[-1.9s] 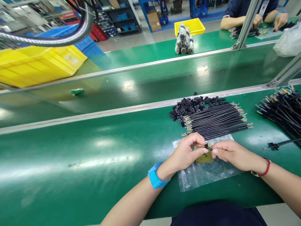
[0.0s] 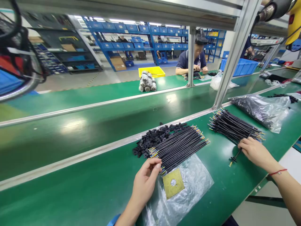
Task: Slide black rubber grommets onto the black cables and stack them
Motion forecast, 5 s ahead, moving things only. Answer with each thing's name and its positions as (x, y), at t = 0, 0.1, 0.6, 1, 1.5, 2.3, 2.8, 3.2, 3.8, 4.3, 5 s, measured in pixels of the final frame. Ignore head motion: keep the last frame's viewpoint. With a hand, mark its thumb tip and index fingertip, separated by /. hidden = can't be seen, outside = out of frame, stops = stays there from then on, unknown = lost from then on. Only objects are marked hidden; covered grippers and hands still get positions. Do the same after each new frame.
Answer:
black cable with coloured wire ends: (241, 148) (242, 137) hidden hidden hidden hidden hidden hidden hidden hidden hidden
black rubber grommet: (233, 160) (235, 141) hidden hidden hidden hidden hidden hidden hidden hidden hidden
black cable with coloured wire ends: hidden hidden hidden hidden hidden (194, 157) (193, 158) (195, 156) (196, 157) (195, 160) (196, 167)
black rubber grommet: hidden hidden hidden hidden (145, 156) (156, 160) (162, 161) (165, 161) (165, 164) (168, 167) (174, 174)
left hand: (160, 164)/(160, 163) (159, 163)/(159, 162) (139, 158)/(140, 155) (148, 161)/(150, 154) (145, 159)/(147, 156) (157, 159)/(157, 162) (161, 161)/(161, 161) (165, 163)/(165, 162) (167, 164)/(164, 165) (169, 168)/(167, 169) (173, 178)/(176, 177)
right hand: (243, 147)/(239, 148) (244, 138)/(239, 136) (216, 120)/(215, 116) (169, 142)/(168, 142) (170, 144)/(167, 145) (182, 161)/(178, 161) (181, 161)/(177, 161) (183, 156)/(180, 156) (183, 159)/(181, 160) (181, 166)/(177, 169) (183, 172)/(185, 176)

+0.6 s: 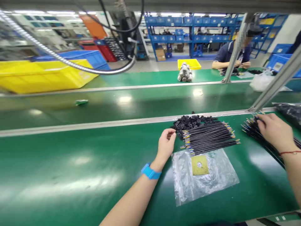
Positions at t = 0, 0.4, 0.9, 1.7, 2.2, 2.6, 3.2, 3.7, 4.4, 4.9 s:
black cable with coloured wire ends: hidden hidden hidden (223, 149) (222, 150) (224, 149) (225, 150) (223, 153) (223, 160) (220, 157)
black rubber grommet: hidden hidden (179, 135) (190, 140) (194, 143) (196, 144) (196, 146) (198, 149) (201, 157) (200, 153)
left hand: (175, 134)/(176, 133) (179, 139)/(182, 134) (178, 137)/(180, 135) (191, 140)/(190, 142) (194, 143)/(193, 143) (197, 145)/(196, 144) (199, 146)/(194, 146) (200, 150)/(196, 151) (201, 160)/(202, 160) unknown
right hand: (254, 122)/(252, 118) (199, 129)/(197, 130) (203, 132)/(198, 131) (212, 149)/(206, 148) (210, 149)/(206, 148) (212, 145)/(208, 144) (212, 148)/(208, 148) (209, 153)/(204, 154) (208, 159)/(209, 164) (201, 154)/(204, 157)

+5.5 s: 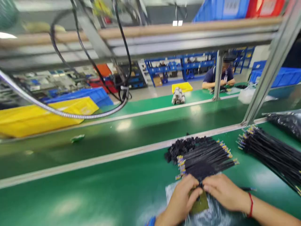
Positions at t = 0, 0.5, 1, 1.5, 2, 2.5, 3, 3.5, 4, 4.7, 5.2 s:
black cable with coloured wire ends: (225, 186) (222, 186) (220, 192) (278, 152) hidden hidden hidden hidden hidden hidden hidden
black cable with coloured wire ends: hidden hidden hidden hidden hidden hidden (221, 184) (241, 185) (226, 178) (230, 176) (227, 179)
black rubber grommet: hidden hidden hidden hidden hidden hidden hidden (180, 178) (196, 175) (196, 176) (199, 180)
left hand: (199, 189)/(198, 192) (201, 188)/(201, 187) (198, 190)/(201, 183) (179, 169)/(175, 159) (174, 163)/(175, 159) (172, 159)/(175, 158) (174, 167)/(177, 167) (180, 176)/(180, 174) (196, 172)/(197, 170) (195, 175)/(196, 173) (199, 183)/(201, 180)
right hand: (204, 186)/(209, 196) (206, 187)/(210, 196) (203, 185)/(204, 197) (261, 132)/(261, 133) (213, 167)/(209, 163) (202, 166)/(202, 168) (214, 184)/(203, 177) (218, 186)/(207, 188) (214, 176)/(208, 175) (213, 181)/(210, 181) (213, 183)/(210, 185)

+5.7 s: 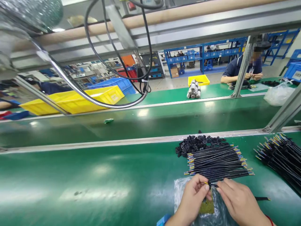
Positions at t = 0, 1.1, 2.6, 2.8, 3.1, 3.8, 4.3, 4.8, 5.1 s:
black rubber grommet: (209, 184) (217, 194) hidden hidden hidden hidden hidden hidden hidden
black cable with coloured wire ends: hidden hidden hidden hidden (248, 181) (239, 199) (247, 194) (246, 190) (227, 186)
black rubber grommet: hidden hidden hidden hidden hidden (191, 174) (193, 176) (194, 174) (197, 177)
left hand: (210, 186)/(206, 186) (217, 199)/(218, 196) unknown
right hand: (223, 189)/(216, 188) (218, 196)/(227, 212) (212, 162)/(215, 165) (215, 166)/(217, 167) (233, 180)/(222, 175) (231, 199)/(217, 190) (230, 196)/(218, 190) (223, 190)/(216, 188) (216, 185)/(209, 183)

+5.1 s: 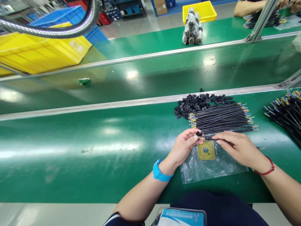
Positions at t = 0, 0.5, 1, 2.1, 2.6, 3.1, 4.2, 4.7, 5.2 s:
black rubber grommet: (199, 134) (201, 137) (205, 142) (210, 145) hidden hidden hidden hidden hidden
black cable with coloured wire ends: hidden hidden hidden hidden hidden hidden (248, 151) (233, 146) (234, 148)
black rubber grommet: hidden hidden hidden hidden hidden hidden (195, 135) (199, 139) (204, 141)
left hand: (200, 136)/(200, 132) (203, 139)/(201, 135) (207, 144)/(201, 143) (210, 150)/(208, 146) (179, 124)/(178, 121) (180, 118)/(181, 116) (198, 137)/(197, 134) (200, 140)/(201, 136) (206, 144)/(203, 142)
right hand: (220, 141)/(212, 139) (221, 137)/(215, 136) (218, 145)/(213, 143) (213, 148)/(212, 152) unknown

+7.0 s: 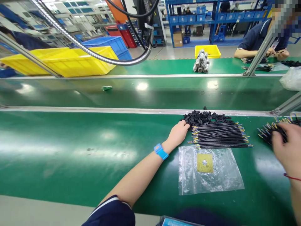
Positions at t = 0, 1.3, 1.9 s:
left hand: (186, 130)/(189, 130) (200, 153)/(199, 149) (201, 155)/(199, 151)
right hand: (273, 137)/(269, 126) (221, 158)/(214, 155) (217, 161)/(211, 158)

